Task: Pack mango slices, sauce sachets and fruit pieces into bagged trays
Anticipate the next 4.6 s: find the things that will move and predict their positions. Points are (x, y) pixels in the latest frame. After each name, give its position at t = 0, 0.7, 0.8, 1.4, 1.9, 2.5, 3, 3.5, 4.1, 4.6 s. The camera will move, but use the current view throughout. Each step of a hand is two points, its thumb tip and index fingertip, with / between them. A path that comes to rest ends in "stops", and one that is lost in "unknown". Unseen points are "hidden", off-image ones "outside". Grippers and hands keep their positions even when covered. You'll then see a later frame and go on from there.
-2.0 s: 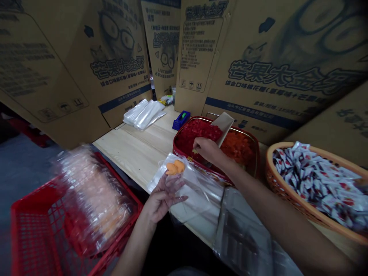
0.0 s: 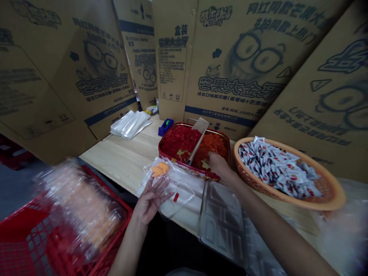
clear plastic compartment tray: (168, 189) (171, 186) (172, 186) (170, 189) (170, 190) (171, 192) (180, 200) (225, 217) (249, 222) (244, 223)
white sauce sachet: hidden hidden hidden hidden hidden hidden hidden hidden (262, 191) (229, 209)
mango slices: (160, 169) (162, 169) (161, 169) (161, 172) (161, 172) (162, 173) (173, 179) (216, 187) (240, 190) (236, 190)
red fruit piece: (176, 197) (179, 194) (179, 194) (179, 197) (179, 199) (181, 201) (188, 215) (234, 238) (258, 242) (253, 242)
orange fruit pieces: hidden hidden (198, 170) (181, 197) (175, 203) (175, 205) (188, 215) (235, 239) (259, 246) (255, 246)
left hand: (161, 194)/(156, 176) (164, 193)/(158, 175) (165, 194)/(159, 175) (165, 197)/(159, 177) (165, 198)/(158, 178) (165, 200)/(159, 178) (171, 206)/(169, 185) (211, 221)/(209, 193) (235, 224)/(233, 195) (232, 226)/(227, 194)
right hand: (204, 162)/(203, 161) (201, 161)/(202, 160) (195, 169)/(196, 167) (177, 193)/(176, 191) (183, 184)/(181, 184) (186, 196)/(184, 196) (270, 188)/(266, 181) (255, 169)/(257, 170) (263, 184)/(261, 182) (272, 178)/(271, 176)

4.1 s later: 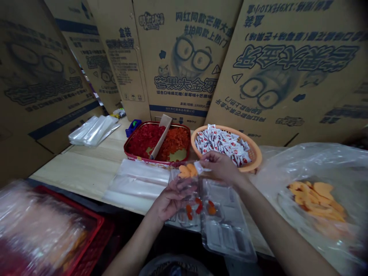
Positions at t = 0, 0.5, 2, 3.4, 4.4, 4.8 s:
clear plastic compartment tray: (194, 194) (191, 196) (150, 210) (144, 210) (167, 210) (187, 205)
clear plastic tray lid: (185, 201) (185, 201) (183, 199) (163, 222) (171, 210) (188, 206)
white sauce sachet: (201, 167) (180, 189) (140, 206) (136, 207) (157, 204) (178, 196)
white sauce sachet: hidden hidden (159, 194) (152, 198) (174, 201) (195, 199)
mango slices: (187, 171) (185, 171) (146, 184) (141, 186) (165, 183) (189, 179)
red fruit piece: (199, 207) (196, 209) (156, 225) hidden (167, 230) (185, 223)
orange fruit pieces: (200, 210) (197, 211) (156, 228) (136, 237) (166, 235) (184, 227)
left hand: (183, 199)/(183, 176) (181, 201)/(180, 177) (137, 220)/(138, 194) (128, 210)/(136, 192) (147, 191)/(153, 182) (151, 181)/(152, 179)
right hand: (201, 161)/(202, 160) (217, 156)/(217, 155) (194, 178)/(191, 171) (142, 166)/(148, 175) (171, 190)/(173, 187) (193, 188)/(196, 186)

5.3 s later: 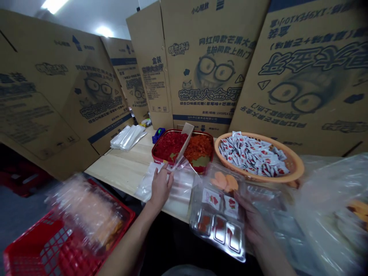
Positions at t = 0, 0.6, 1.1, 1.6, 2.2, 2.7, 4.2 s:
clear plastic compartment tray: (220, 209) (208, 216) (218, 232) (231, 170) (221, 163) (222, 166) (213, 171)
clear plastic tray lid: (220, 210) (208, 218) (218, 232) (231, 170) (221, 163) (222, 166) (213, 171)
clear plastic bag: (170, 182) (184, 204) (184, 220) (177, 230) (185, 244) (188, 249) (196, 251)
white sauce sachet: (212, 199) (197, 213) (208, 230) (226, 161) (216, 156) (216, 159) (206, 162)
white sauce sachet: (231, 206) (216, 211) (227, 224) (243, 176) (229, 172) (229, 173) (220, 175)
mango slices: (225, 182) (204, 185) (209, 193) (249, 157) (239, 155) (240, 157) (232, 156)
red fruit piece: (219, 228) (212, 248) (227, 271) (218, 182) (203, 175) (204, 178) (195, 183)
orange fruit pieces: (216, 228) (225, 250) (226, 271) (214, 182) (203, 177) (204, 179) (196, 185)
left hand: (172, 176)/(174, 175) (179, 189)/(182, 186) (183, 194)/(186, 200) (181, 206)/(179, 202) (186, 215)/(178, 214) (183, 209)/(183, 213) (192, 222)/(186, 216)
right hand: (229, 194)/(230, 190) (212, 196)/(212, 192) (220, 203)/(218, 197) (251, 167)/(249, 164) (240, 164)/(241, 163) (240, 166)/(241, 166) (233, 169)/(236, 167)

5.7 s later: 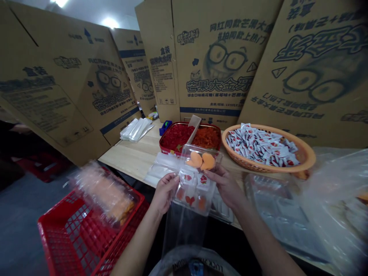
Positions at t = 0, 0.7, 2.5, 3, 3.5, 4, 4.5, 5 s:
clear plastic compartment tray: (197, 180) (181, 202) (66, 199) hidden hidden hidden hidden hidden
clear plastic compartment tray: hidden hidden hidden (265, 208) (265, 208) (265, 208) (268, 214) (274, 211)
clear plastic tray lid: (197, 180) (181, 202) (66, 197) hidden hidden hidden hidden hidden
clear plastic bag: (187, 215) (180, 210) (61, 195) hidden hidden hidden hidden hidden
white sauce sachet: (187, 176) (172, 198) hidden hidden hidden hidden hidden hidden
white sauce sachet: (204, 181) (189, 199) hidden hidden hidden hidden hidden hidden
mango slices: (201, 161) (181, 176) (61, 197) hidden hidden hidden hidden hidden
red fruit piece: (190, 200) (180, 224) hidden hidden hidden hidden hidden hidden
orange fruit pieces: (191, 199) (180, 223) hidden hidden hidden hidden hidden hidden
left hand: (180, 179)/(180, 174) (169, 180)/(170, 173) (42, 195)/(38, 196) unknown
right hand: (206, 171)/(206, 164) (191, 186)/(193, 165) unknown

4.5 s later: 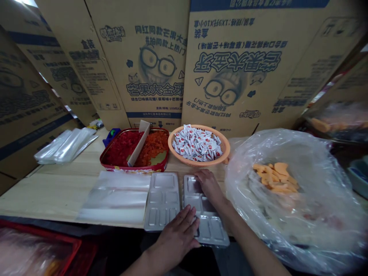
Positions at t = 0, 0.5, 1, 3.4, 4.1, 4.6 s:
clear plastic compartment tray: (205, 209) (203, 209) (211, 206) (202, 208) (147, 207) (108, 200)
mango slices: hidden hidden (266, 166) (191, 183) (144, 184) (105, 182)
left hand: (195, 247)/(201, 222) (196, 236)/(192, 204) (208, 205)/(199, 190) (194, 211)/(180, 186) (137, 218)/(135, 189) (102, 210)/(99, 190)
right hand: (197, 178)/(194, 177) (200, 173)/(194, 171) (275, 169)/(271, 168) (200, 185)/(191, 174) (155, 155)/(153, 157) unknown

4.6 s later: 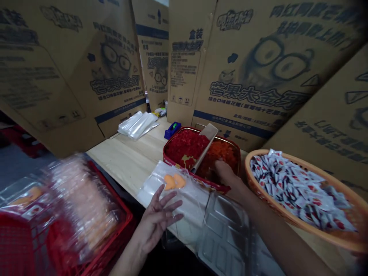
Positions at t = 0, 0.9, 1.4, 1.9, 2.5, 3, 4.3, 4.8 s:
clear plastic compartment tray: (179, 207) (179, 193) (171, 186) (171, 170) (168, 173) (167, 173) (166, 174) (164, 172)
mango slices: (174, 182) (169, 173) (161, 168) (159, 158) (161, 157) (161, 157) (161, 158) (156, 159)
orange fruit pieces: hidden (189, 198) (183, 193) (181, 174) (173, 180) (170, 181) (166, 184) (164, 184)
left hand: (171, 214)/(166, 185) (169, 200)/(162, 177) (161, 191)/(154, 172) (164, 177)/(155, 163) (166, 176)/(156, 162) (164, 176)/(156, 162) (166, 177)/(157, 161) (158, 178)/(151, 164)

